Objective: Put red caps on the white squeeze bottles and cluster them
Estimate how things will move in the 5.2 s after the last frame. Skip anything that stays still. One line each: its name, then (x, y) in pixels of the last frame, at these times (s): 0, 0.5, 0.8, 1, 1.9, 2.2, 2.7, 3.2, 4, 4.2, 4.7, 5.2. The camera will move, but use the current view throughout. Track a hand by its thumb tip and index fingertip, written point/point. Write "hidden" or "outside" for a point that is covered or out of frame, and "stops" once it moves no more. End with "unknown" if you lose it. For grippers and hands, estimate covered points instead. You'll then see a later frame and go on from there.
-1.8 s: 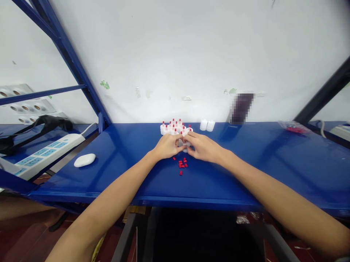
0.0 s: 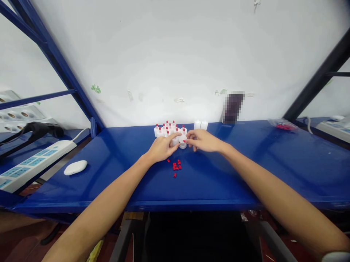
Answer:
white squeeze bottle: (204, 126) (204, 126) (204, 126) (204, 126) (204, 126) (204, 126) (205, 126) (205, 127) (168, 145) (166, 141) stops
white nozzle lid: hidden hidden hidden hidden hidden hidden hidden hidden (202, 134) (197, 134) (183, 135) (168, 136)
left hand: (178, 145)/(181, 136) (177, 146)/(182, 135) (176, 147)/(182, 141) (178, 147)/(182, 139) (178, 147)/(183, 139) (177, 142)/(181, 136) (165, 138)/(174, 134) (167, 135)/(173, 134) (172, 130)/(178, 134) (169, 128)/(175, 137) (169, 129)/(174, 141) (170, 130)/(174, 136)
right hand: (185, 142)/(188, 144) (185, 141)/(187, 146) (184, 140)/(187, 146) (185, 139)/(188, 143) (182, 142)/(181, 141) (183, 138)/(182, 139) (201, 124)/(200, 123) (203, 132)/(202, 124) (171, 148)/(164, 142) (181, 134)/(175, 130) (195, 127)/(191, 120) (172, 148)/(163, 138)

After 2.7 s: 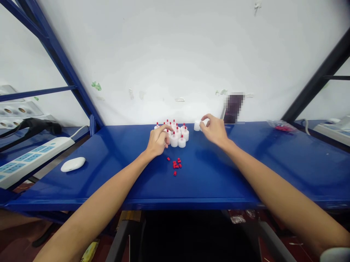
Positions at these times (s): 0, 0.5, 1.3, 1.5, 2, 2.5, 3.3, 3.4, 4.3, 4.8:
white squeeze bottle: (205, 125) (204, 126) (168, 142) (166, 139) (167, 139) (165, 140) (164, 137) (164, 137) (166, 138) (167, 138)
white nozzle lid: hidden hidden (202, 132) (197, 132) (183, 133) (169, 134) (166, 132) (167, 133) hidden hidden
left hand: (165, 136)/(174, 132) (167, 133)/(173, 133) (172, 128)/(178, 133) (169, 126)/(175, 135) (169, 127)/(173, 139) (170, 128)/(174, 134) (165, 127)/(171, 134) (166, 128)/(172, 135) (168, 130)/(172, 138) (169, 130)/(171, 139)
right hand: (201, 123)/(200, 122) (203, 131)/(201, 124) (171, 145)/(164, 139) (181, 132)/(175, 128) (195, 126)/(191, 119) (172, 146)/(163, 135) (168, 165)/(168, 164) (169, 163)/(167, 163) (174, 161)/(169, 165) (173, 160)/(170, 163)

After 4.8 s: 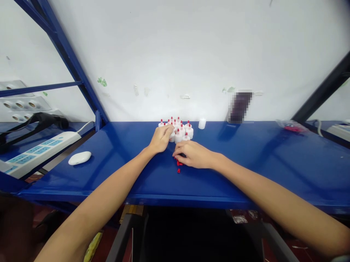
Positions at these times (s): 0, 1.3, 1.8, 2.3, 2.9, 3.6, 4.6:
left hand: (173, 127)/(175, 136) (175, 129)/(175, 139) (173, 129)/(173, 140) (178, 129)/(181, 143) (179, 129)/(174, 142) (170, 121)/(172, 139) (172, 125)/(172, 140)
right hand: (177, 157)/(174, 160) (178, 155)/(175, 157) (178, 138)/(179, 139) (178, 131)/(179, 131) (177, 136)/(181, 137) (185, 134)/(177, 125) (184, 153)/(177, 154)

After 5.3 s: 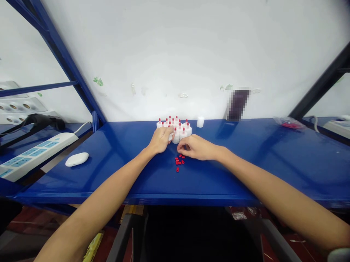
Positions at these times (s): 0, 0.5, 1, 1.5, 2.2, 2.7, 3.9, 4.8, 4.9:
white squeeze bottle: (170, 136) (169, 134) (173, 137) (174, 139) (174, 139) (181, 145) (179, 142) stops
white nozzle lid: hidden hidden (175, 134) hidden hidden (181, 142) (180, 138) stops
small red cap: hidden (180, 157) (180, 134) hidden hidden (182, 139) hidden hidden (179, 136)
left hand: (173, 126)/(172, 141) (170, 123)/(171, 138) (176, 124)/(175, 142) (180, 128)/(175, 144) (181, 134)/(174, 144) (172, 123)/(170, 137) (175, 128)/(180, 136) (176, 130)/(178, 127) (171, 126)/(172, 125)
right hand: (182, 152)/(179, 155) (184, 156)/(177, 157) (179, 136)/(178, 133) (175, 137)/(176, 135) (177, 138)/(174, 135) (182, 142)/(182, 142) (177, 139)/(177, 138) (178, 134)/(176, 135) (180, 132)/(179, 132)

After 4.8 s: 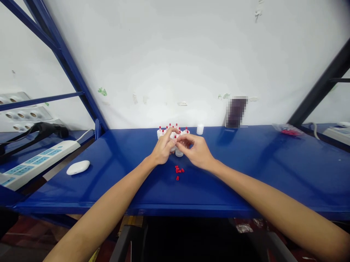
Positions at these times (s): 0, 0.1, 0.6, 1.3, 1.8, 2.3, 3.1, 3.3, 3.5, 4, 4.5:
white squeeze bottle: (200, 129) (200, 129) (200, 129) (200, 129) (200, 129) (200, 129) (200, 129) (200, 129) (200, 131) (200, 123) (172, 145)
white squeeze bottle: (172, 145) (167, 139) (165, 141) (170, 144) (171, 149) (172, 149) (169, 144) (170, 144) (170, 144) hidden hidden
small red cap: hidden hidden hidden (178, 163) (175, 148) hidden hidden hidden hidden hidden hidden
left hand: (176, 138)/(178, 135) (171, 134)/(172, 132) (165, 129)/(168, 138) (174, 137)/(174, 146) (177, 142)/(184, 138) (175, 148)/(183, 135) (168, 135)/(169, 142) (168, 135)/(169, 143) (169, 135)/(171, 143) (169, 131)/(174, 134) (172, 131)/(179, 129)
right hand: (178, 142)/(176, 143) (179, 140)/(179, 140) (181, 146)/(177, 145) (181, 163)/(175, 166) (176, 151)/(172, 149) (176, 151)/(170, 147) (186, 136)/(181, 133) (201, 129)/(198, 122) (199, 134)/(197, 124) (198, 130)/(196, 120) (173, 148)/(167, 137)

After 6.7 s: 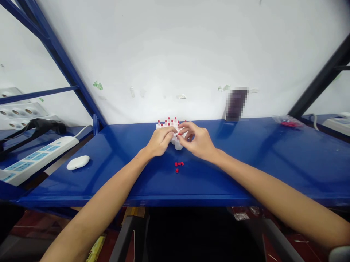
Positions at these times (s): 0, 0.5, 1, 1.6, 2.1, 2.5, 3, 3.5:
white squeeze bottle: (173, 136) (169, 136) (170, 137) (187, 148) (182, 143) (182, 143) hidden hidden
small red cap: (179, 135) (178, 136) (173, 131) (185, 142) (183, 138) (182, 139) hidden hidden
small red cap: hidden hidden hidden (183, 164) (183, 164) (183, 164) (181, 152) (177, 141)
left hand: (173, 133)/(176, 137) (178, 134)/(171, 143) (171, 126)/(170, 143) (183, 142)/(180, 150) (179, 139)/(174, 148) (178, 136)/(175, 147) (176, 133)/(176, 149) (176, 140)/(175, 148)
right hand: (180, 138)/(178, 130) (177, 139)/(177, 134) (178, 141)/(168, 136) (189, 148)/(186, 149) (185, 142)/(184, 142) (186, 166)/(182, 161) (182, 154)/(181, 153) (176, 142)/(175, 142)

